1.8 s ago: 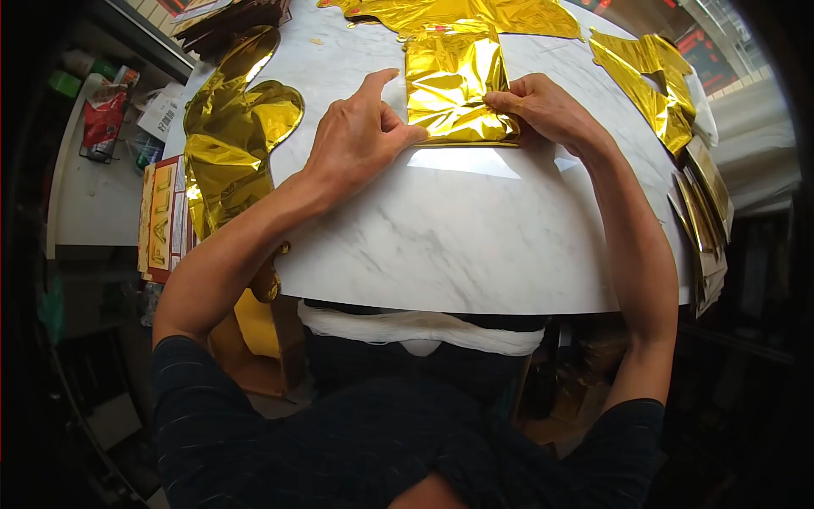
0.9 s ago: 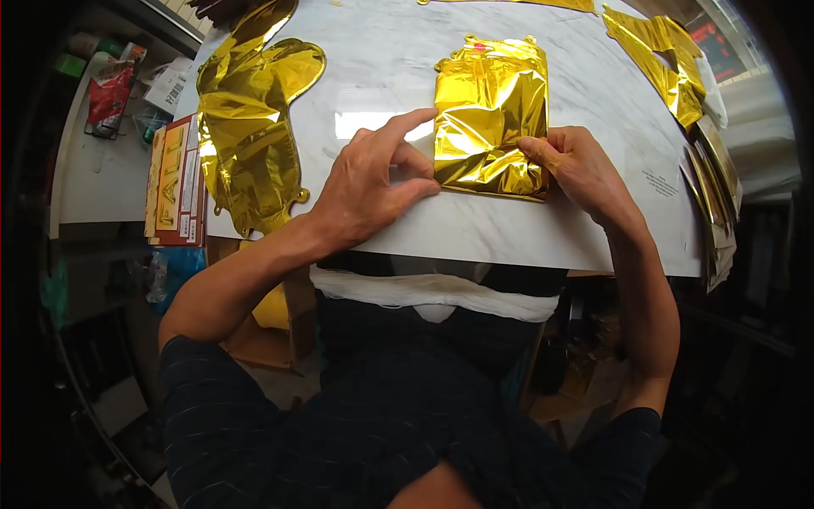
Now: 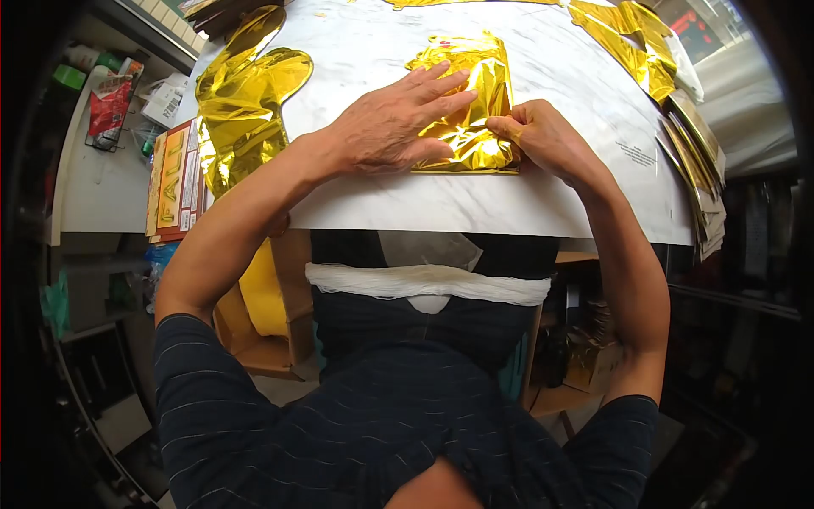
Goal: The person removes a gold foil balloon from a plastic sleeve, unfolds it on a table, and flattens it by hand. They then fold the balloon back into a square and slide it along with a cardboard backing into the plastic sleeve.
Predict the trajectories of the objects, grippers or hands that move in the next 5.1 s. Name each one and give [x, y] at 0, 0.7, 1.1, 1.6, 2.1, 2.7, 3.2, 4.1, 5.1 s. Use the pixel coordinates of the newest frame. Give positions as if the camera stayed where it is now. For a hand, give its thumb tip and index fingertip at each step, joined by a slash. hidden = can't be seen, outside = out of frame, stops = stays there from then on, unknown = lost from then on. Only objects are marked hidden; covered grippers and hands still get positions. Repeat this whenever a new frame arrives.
left hand: [447, 151]/[471, 95] [449, 163]/[471, 103] [446, 167]/[466, 92] [398, 129]/[390, 112] [419, 127]/[408, 125] [417, 120]/[401, 125] [439, 107]/[424, 61] [472, 149]/[476, 71] unknown
right hand: [488, 120]/[503, 148] [518, 169]/[528, 140] [517, 170]/[527, 137] [465, 215]/[482, 152] [463, 215]/[478, 148] [431, 233]/[436, 151] [433, 232]/[437, 154] [528, 175]/[537, 126] [507, 188]/[506, 110]

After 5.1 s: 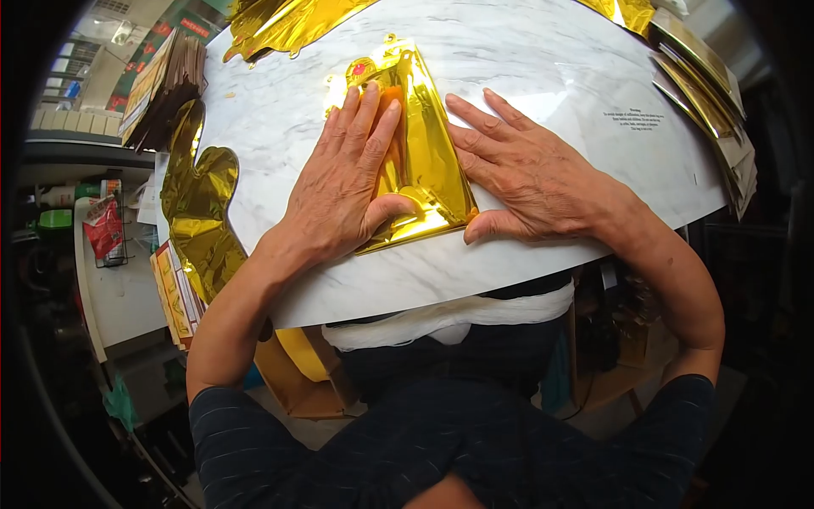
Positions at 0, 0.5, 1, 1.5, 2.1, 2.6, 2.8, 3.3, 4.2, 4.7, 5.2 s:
right hand: [464, 242]/[440, 135] [465, 232]/[439, 135] [461, 298]/[449, 200] [482, 251]/[474, 154] [469, 232]/[454, 155] [464, 238]/[459, 159] [463, 239]/[460, 157] [469, 245]/[453, 168] [476, 258]/[454, 176] [471, 256]/[449, 177] [466, 252]/[449, 176]

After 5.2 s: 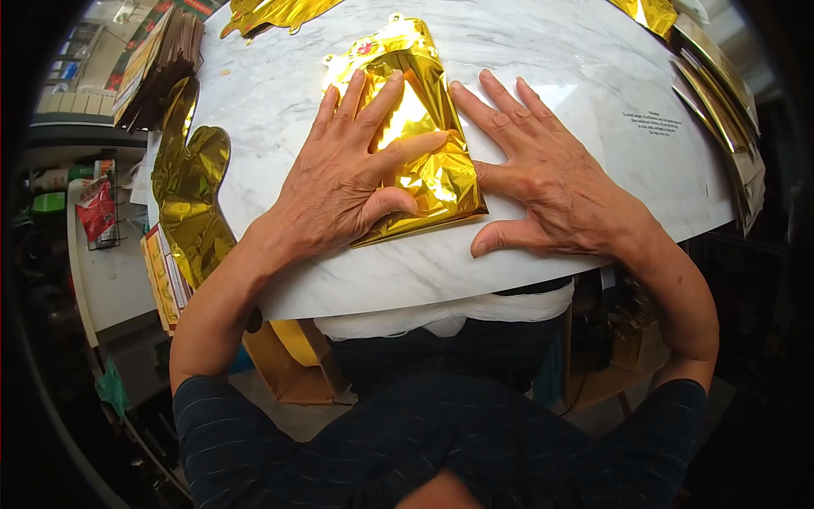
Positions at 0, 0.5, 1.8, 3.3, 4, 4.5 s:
folded gold foil balloon: [402, 134] [387, 139] [393, 132] [387, 107] [388, 322] [383, 287]
left hand: [427, 215]/[431, 135] [425, 213]/[435, 136] [423, 206]/[437, 130] [326, 93]/[321, 102] [342, 342]/[350, 342] [347, 318]/[346, 315]
right hand: [471, 251]/[457, 167] [467, 313]/[451, 188] [455, 114]/[452, 44] [428, 57]/[443, 65] [468, 319]/[448, 331] [475, 305]/[475, 303]

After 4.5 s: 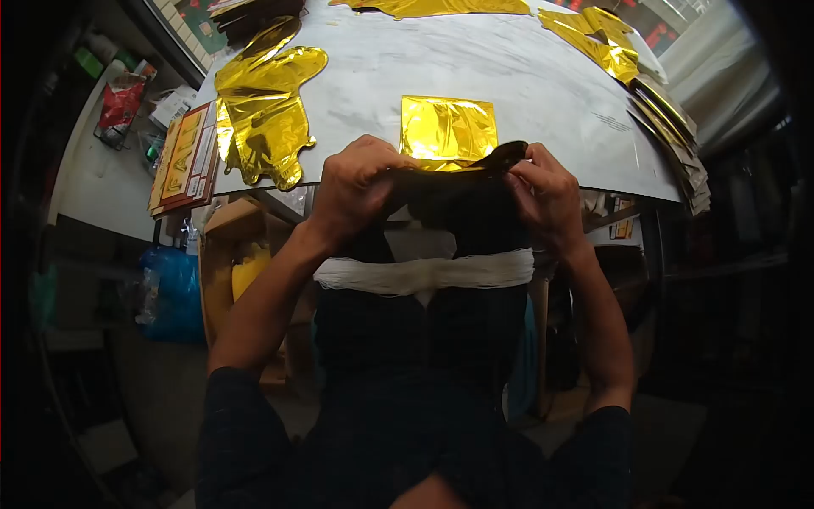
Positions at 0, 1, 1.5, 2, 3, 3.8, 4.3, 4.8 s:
folded gold foil balloon: [450, 143] [454, 137] [452, 130] [453, 140] [459, 118] [458, 122] [457, 124] [461, 115]
left hand: [402, 177]/[413, 161] [406, 150]/[407, 125] [469, 220]/[480, 143] [465, 239]/[476, 156] [493, 196]/[487, 122] [478, 207]/[490, 129] [475, 208]/[490, 129] [484, 215]/[488, 122]
right hand: [508, 175]/[509, 172] [499, 159]/[511, 171] [498, 160]/[512, 172] [496, 160]/[513, 171] [500, 134]/[513, 145] [521, 152]/[533, 139] [501, 181]/[508, 145] [511, 163]/[503, 146]

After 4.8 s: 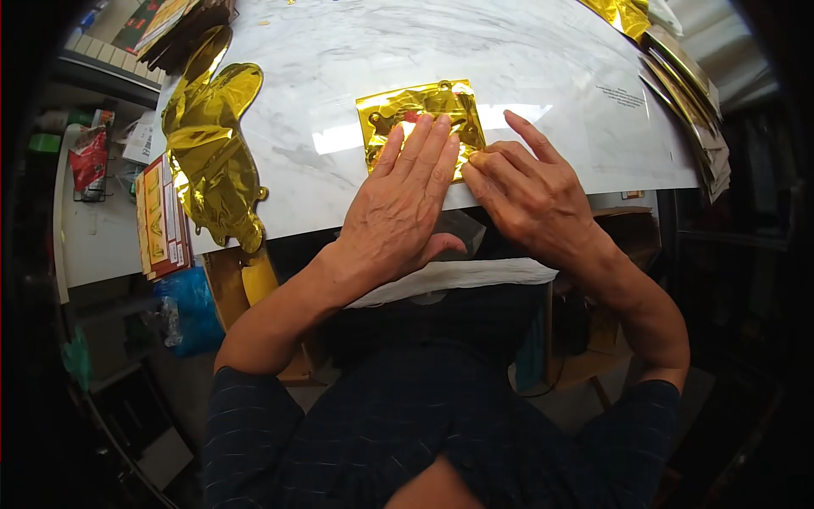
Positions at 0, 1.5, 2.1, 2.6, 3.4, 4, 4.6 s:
folded gold foil balloon: [421, 132] [458, 213] [499, 248] [469, 274] [426, 271] [405, 272] [406, 273]
cardboard backing card printed FALL: [159, 216] [159, 216] [159, 216] [159, 216] [159, 216] [170, 205] [120, 195]
left hand: [462, 246]/[456, 137] [444, 184]/[417, 198] [477, 230]/[462, 235] [446, 274]/[440, 269] [389, 309]/[384, 302] [142, 225]/[138, 229] [100, 241]/[101, 240]
right hand: [489, 190]/[478, 169] [555, 161]/[493, 159] [509, 265]/[498, 239] [472, 276]/[468, 256] [433, 271]/[435, 249] [407, 276]/[411, 256] [405, 280]/[411, 256]

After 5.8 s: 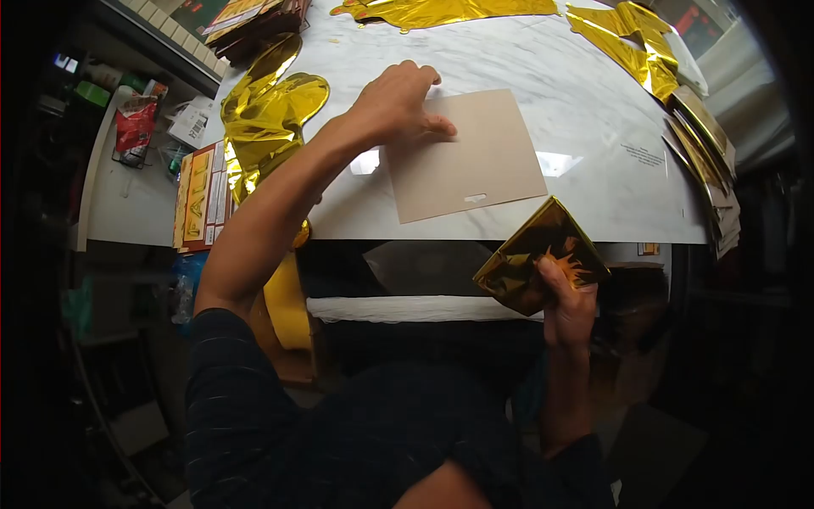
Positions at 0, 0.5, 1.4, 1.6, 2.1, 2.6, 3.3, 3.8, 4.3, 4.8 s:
folded gold foil balloon: [542, 257] [555, 254] [554, 275] [540, 274] [524, 224] [511, 215] [517, 215] [523, 236] [557, 286] [576, 308]
cardboard backing card printed FALL: [464, 155] [502, 225] [460, 198] [488, 218] [490, 210] [498, 205] [509, 203] [513, 229] [545, 276] [560, 293]
left hand: [446, 124]/[430, 84] [497, 211]/[483, 198] [498, 134]/[509, 141] [553, 182]/[570, 170] [430, 194]/[423, 150] [459, 169]/[460, 182] [493, 202]/[487, 175] [508, 221]/[506, 194] [545, 266]/[545, 240] [567, 293]/[570, 265]
right hand: [544, 264]/[550, 251] [556, 257]/[561, 241] [553, 278]/[561, 264] [541, 278]/[546, 272] [522, 222]/[522, 215] [503, 215]/[505, 209] [513, 211]/[512, 204] [558, 253]/[546, 275] [579, 304]/[580, 281] [574, 323]/[586, 299]

